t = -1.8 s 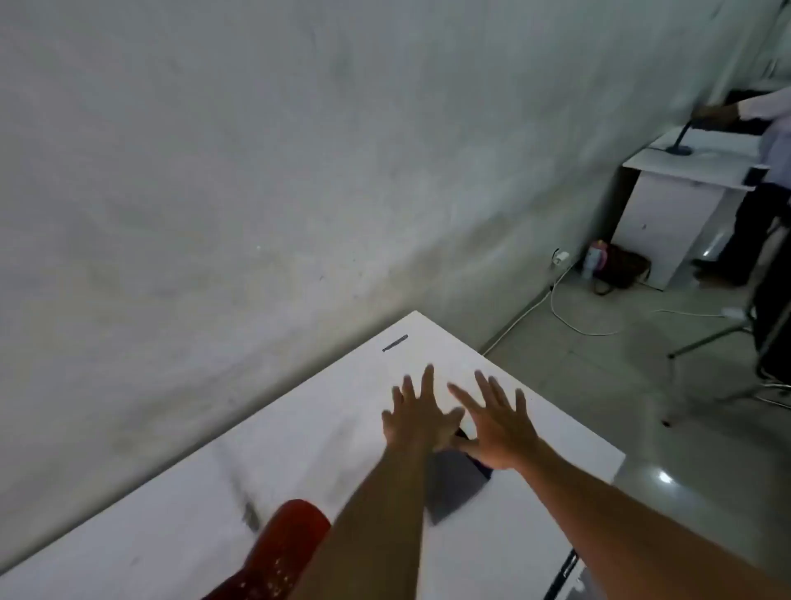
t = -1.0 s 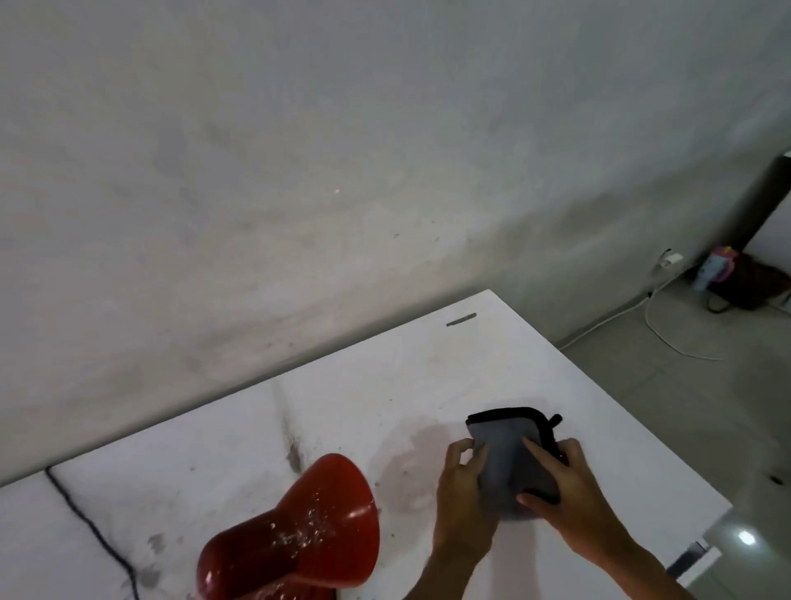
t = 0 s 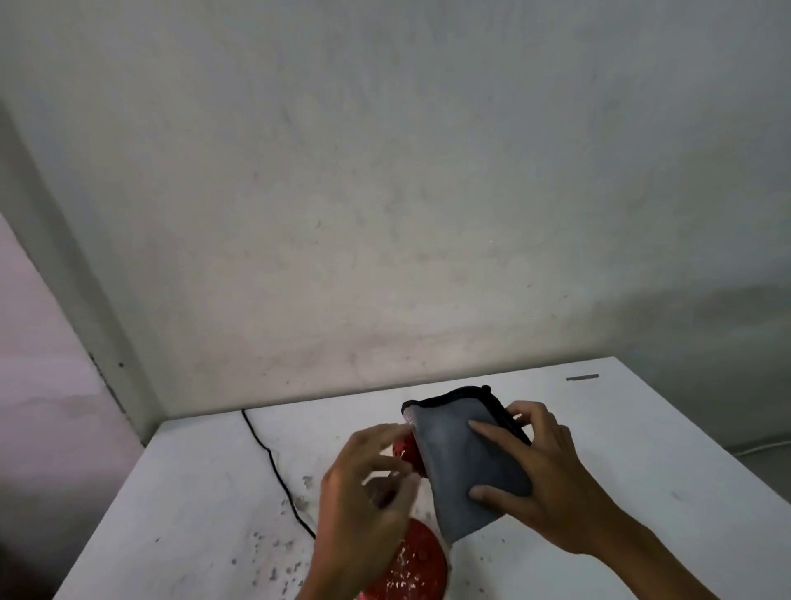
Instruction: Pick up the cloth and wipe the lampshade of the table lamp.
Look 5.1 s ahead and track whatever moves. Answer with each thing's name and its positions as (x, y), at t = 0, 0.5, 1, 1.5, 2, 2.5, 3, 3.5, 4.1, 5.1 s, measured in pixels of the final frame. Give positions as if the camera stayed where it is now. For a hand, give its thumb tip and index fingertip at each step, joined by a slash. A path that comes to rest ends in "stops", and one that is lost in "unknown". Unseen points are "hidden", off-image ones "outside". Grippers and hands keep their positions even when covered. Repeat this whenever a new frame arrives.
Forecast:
grey cloth with black trim: (465, 460) (445, 514) (477, 524) (479, 534) (493, 537) (497, 528) (501, 536) (512, 536) (493, 503) (487, 480)
left hand: (415, 481)/(416, 430) (407, 434)/(436, 473) (407, 445)/(406, 489) (407, 447)/(395, 476) (407, 445)/(403, 486) (404, 444)/(398, 480) (406, 447)/(403, 484) (404, 445)/(402, 481) (405, 443)/(395, 477) (403, 438)/(402, 481)
right hand: (478, 490)/(470, 422) (417, 509)/(432, 417) (444, 487)/(449, 415) (450, 491)/(454, 420) (456, 543)/(444, 487) (477, 516)/(452, 481) (475, 525)/(455, 491) (489, 520)/(477, 474) (457, 416)/(432, 448) (440, 405)/(428, 433)

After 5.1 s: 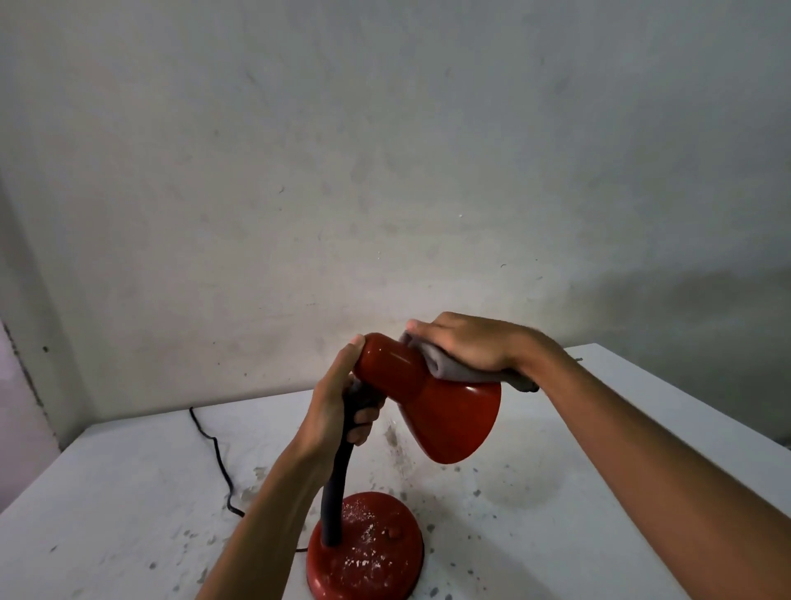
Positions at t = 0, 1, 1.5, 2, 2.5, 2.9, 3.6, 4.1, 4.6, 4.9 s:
grey cloth with black trim: (462, 366) (483, 396) (479, 405) (469, 390) (460, 367) (440, 384) (451, 376) (483, 418) (474, 410) (464, 408)
right hand: (408, 319)/(396, 359) (420, 405)/(422, 349) (435, 433)/(417, 376) (403, 395)/(414, 335) (408, 321)/(406, 371) (418, 346)/(406, 358) (405, 324)/(403, 367) (437, 473)/(424, 413) (451, 453)/(410, 437) (452, 451)/(420, 417)

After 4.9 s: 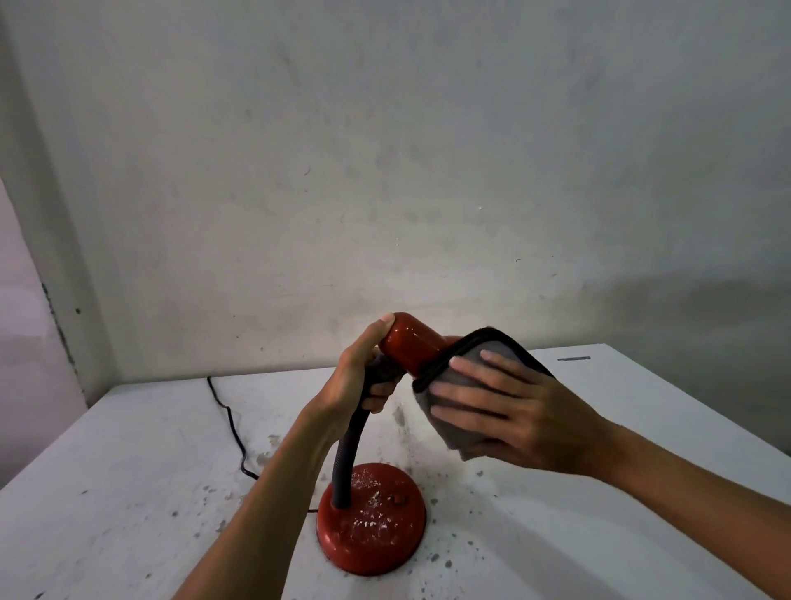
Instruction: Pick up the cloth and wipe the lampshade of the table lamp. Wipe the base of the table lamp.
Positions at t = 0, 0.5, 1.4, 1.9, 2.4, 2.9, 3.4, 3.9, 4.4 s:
grey cloth with black trim: (477, 388) (512, 428) (400, 515) (392, 515) (393, 509) (410, 542) (401, 564) (394, 548) (396, 547)
left hand: (394, 320)/(383, 374) (395, 319)/(394, 381) (327, 529)/(325, 483) (328, 529)/(324, 483) (326, 530)/(322, 483) (320, 528)/(325, 482) (291, 523)/(325, 483) (297, 518)/(327, 479) (297, 520)/(326, 481)
right hand: (462, 428)/(435, 393) (504, 469)/(474, 446) (363, 537)/(371, 469) (368, 531)/(359, 470) (379, 530)/(356, 477) (381, 591)/(366, 512) outside/(356, 553) (372, 568)/(361, 503) (343, 585)/(347, 513)

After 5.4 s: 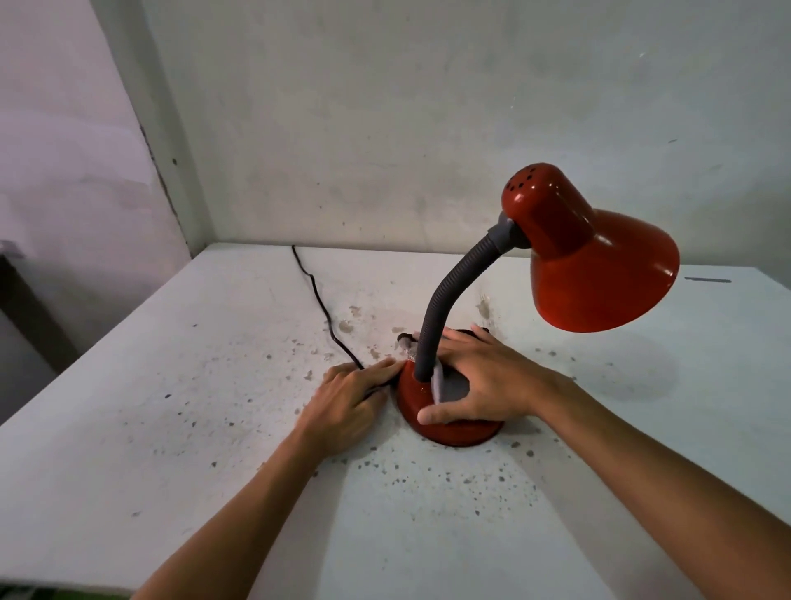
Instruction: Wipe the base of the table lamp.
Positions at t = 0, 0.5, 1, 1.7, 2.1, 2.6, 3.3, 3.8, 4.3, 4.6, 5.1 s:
grey cloth with black trim: (450, 371) (456, 426) (440, 431) (430, 457) (403, 446) (394, 443) (365, 387) (373, 399) (382, 378) (377, 380) (420, 440)
left hand: (383, 383)/(407, 357) (380, 386)/(409, 360) (379, 384)/(409, 355) (379, 383)/(404, 360) (423, 434)/(410, 364) (435, 411)/(400, 366) (397, 380)/(405, 345) (427, 390)/(406, 347) (425, 381)/(418, 352) (428, 380)/(419, 352) (490, 421)/(450, 376)
right hand: (416, 406)/(407, 355) (414, 483)/(403, 422) (423, 432)/(431, 382) (420, 447)/(440, 398) (454, 376)/(443, 359) (464, 371)/(457, 341) (440, 437)/(458, 342) (438, 441)/(457, 341) (438, 437)/(459, 343) (438, 437)/(459, 343) (478, 359)/(459, 340)

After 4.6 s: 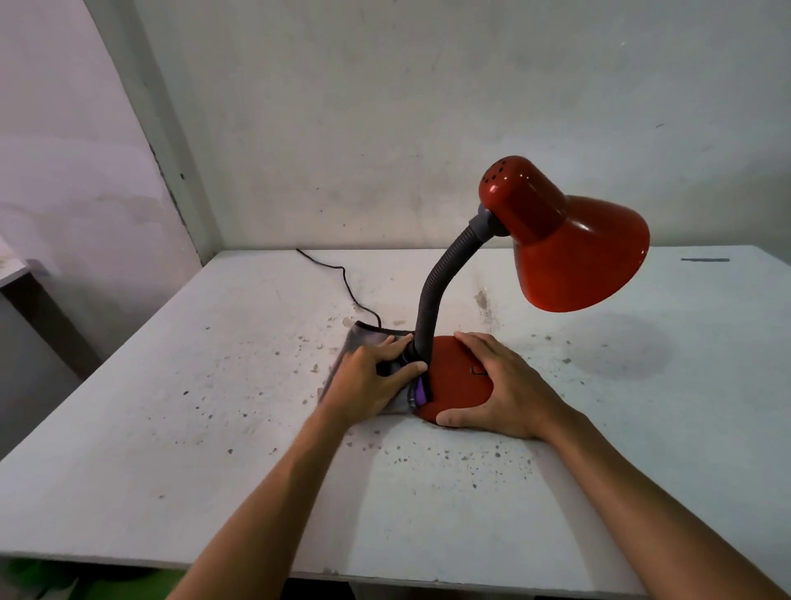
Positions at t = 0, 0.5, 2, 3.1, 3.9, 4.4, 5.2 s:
grey cloth with black trim: (378, 369) (419, 420) (464, 394) (466, 384) (512, 364) (509, 377) (498, 359)
left hand: (425, 366)/(417, 341) (483, 400)/(445, 361) (411, 389)/(406, 339) stops
right hand: (436, 417)/(455, 331) (469, 343)/(455, 328) (431, 428)/(416, 374) (444, 417)/(415, 372) (499, 392)/(468, 353) (509, 404)/(472, 363) (496, 380)/(468, 349)

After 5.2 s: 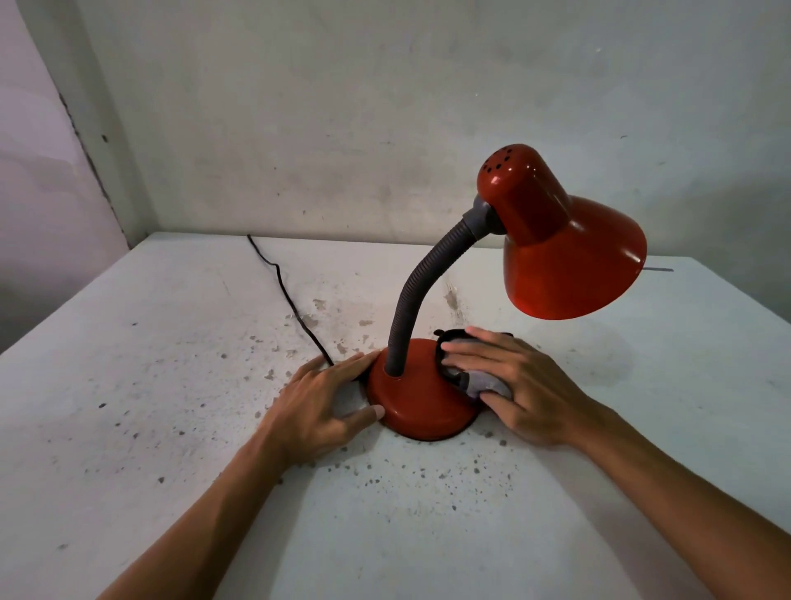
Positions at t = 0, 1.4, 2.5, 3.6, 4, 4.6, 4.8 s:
grey cloth with black trim: (477, 366) (502, 394) (498, 402) (497, 385) (492, 382) (471, 382) (485, 370)
left hand: (384, 400)/(377, 341) (395, 439)/(378, 357) (399, 438)/(385, 353) (399, 438)/(382, 352) (400, 439)/(390, 357) stops
right hand: (475, 389)/(444, 356) (509, 415)/(469, 377) (503, 433)/(461, 394) (509, 405)/(469, 385) (510, 397)/(469, 352) (485, 403)/(447, 394) (496, 382)/(467, 351)

